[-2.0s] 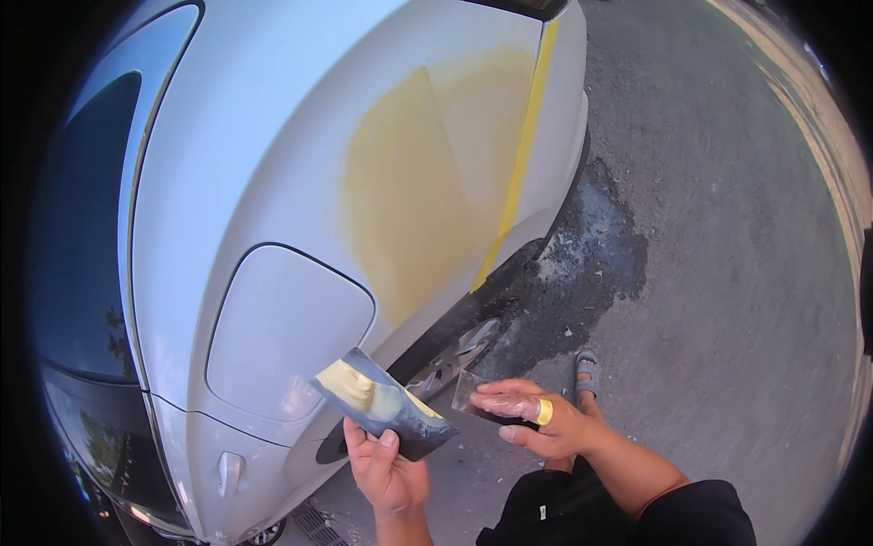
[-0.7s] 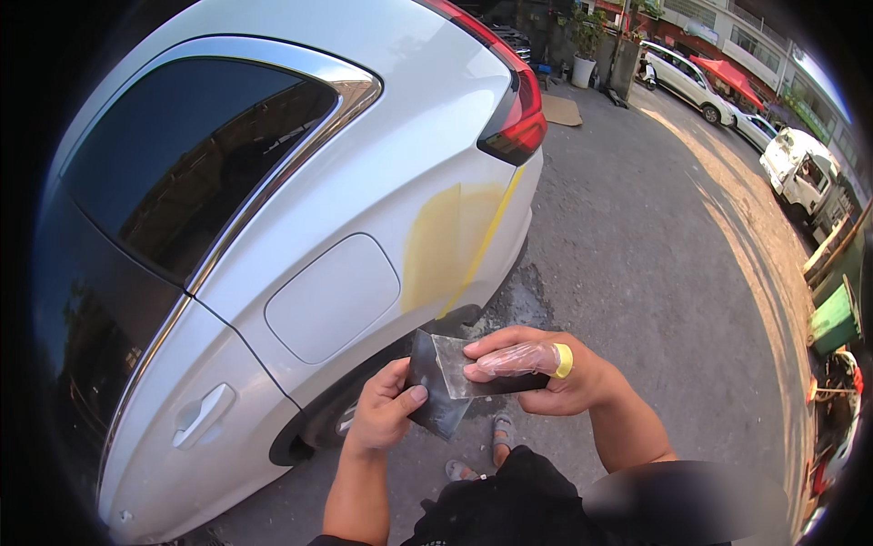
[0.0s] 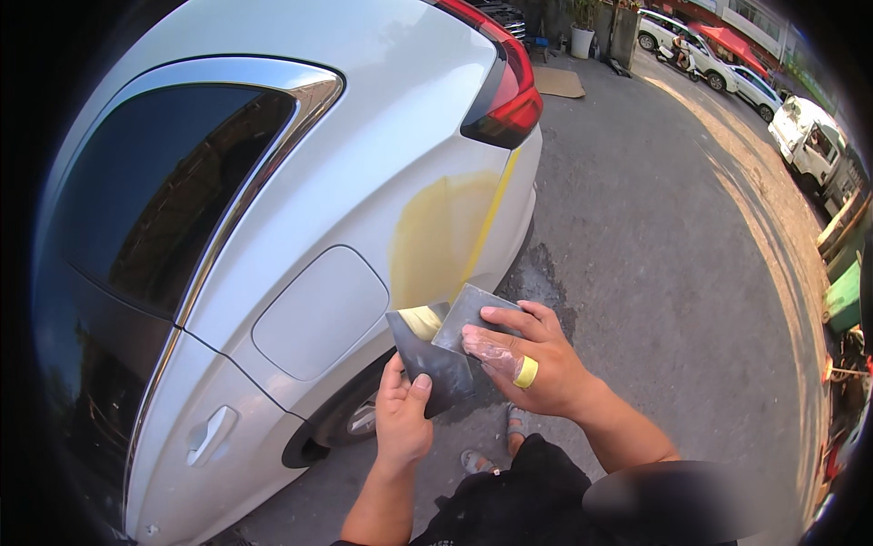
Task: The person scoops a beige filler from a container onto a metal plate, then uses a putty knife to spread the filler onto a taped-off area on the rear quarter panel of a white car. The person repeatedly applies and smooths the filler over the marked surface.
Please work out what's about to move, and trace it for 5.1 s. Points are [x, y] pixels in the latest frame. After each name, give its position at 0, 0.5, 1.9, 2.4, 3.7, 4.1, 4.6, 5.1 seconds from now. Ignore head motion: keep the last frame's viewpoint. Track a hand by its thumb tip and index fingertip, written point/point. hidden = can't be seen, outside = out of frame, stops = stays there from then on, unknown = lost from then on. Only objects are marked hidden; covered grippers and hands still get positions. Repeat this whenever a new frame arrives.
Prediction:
metal plate with filler: [428, 355] [420, 348] [442, 379] hidden [415, 393] [435, 370] [414, 352] [404, 371]
putty knife: [479, 325] [507, 228] [469, 187] [462, 197] [463, 303] [486, 346] [499, 188] [473, 229]
left hand: [427, 375]/[419, 343] [423, 367]/[407, 342] [443, 390]/[426, 371] unknown
right hand: [493, 364]/[473, 347] [511, 255]/[503, 222] [475, 220]/[461, 191] [465, 228]/[453, 201] [461, 327]/[455, 308] [491, 378]/[488, 343] [499, 226]/[491, 197] [477, 261]/[461, 236]

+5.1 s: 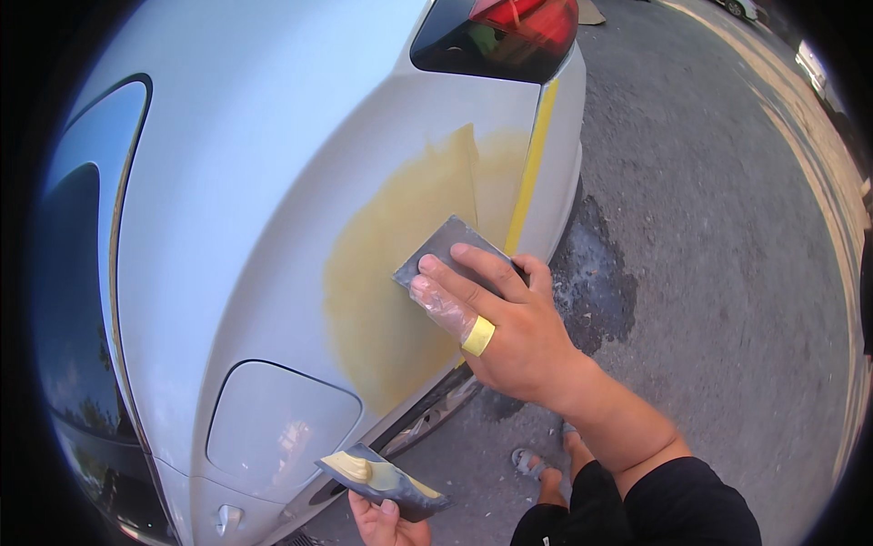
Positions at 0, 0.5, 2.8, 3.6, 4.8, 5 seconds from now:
metal plate with filler: [381, 482] [381, 484] [379, 406] [415, 438] [417, 461] [408, 464]
putty knife: [452, 263] [454, 349] [521, 370] [520, 153] [483, 269] [475, 294]
left hand: [393, 502]/[359, 466] [388, 503]/[356, 468] [411, 443]/[360, 402] [436, 482]/[385, 430] [433, 496]/[387, 449] [426, 499]/[377, 452]
right hand: [468, 322]/[426, 287] [458, 385]/[433, 367] [541, 419]/[505, 410] [539, 222]/[512, 161] [486, 321]/[475, 272] [477, 343]/[468, 298]

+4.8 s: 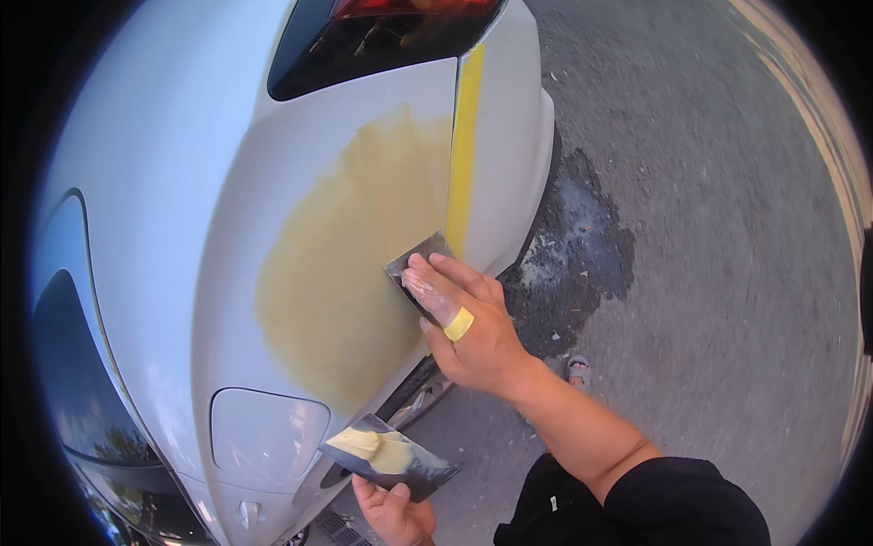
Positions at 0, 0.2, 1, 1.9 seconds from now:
metal plate with filler: [389, 457] [382, 460] [367, 462] [354, 451]
putty knife: [424, 270] [424, 293] [421, 350] [397, 124]
left hand: [404, 490]/[361, 447] [399, 492]/[354, 451] [382, 492]/[340, 453] [370, 487]/[327, 437]
right hand: [436, 321]/[412, 278] [435, 341]/[414, 302] [427, 389]/[413, 363] [428, 193]/[383, 140]

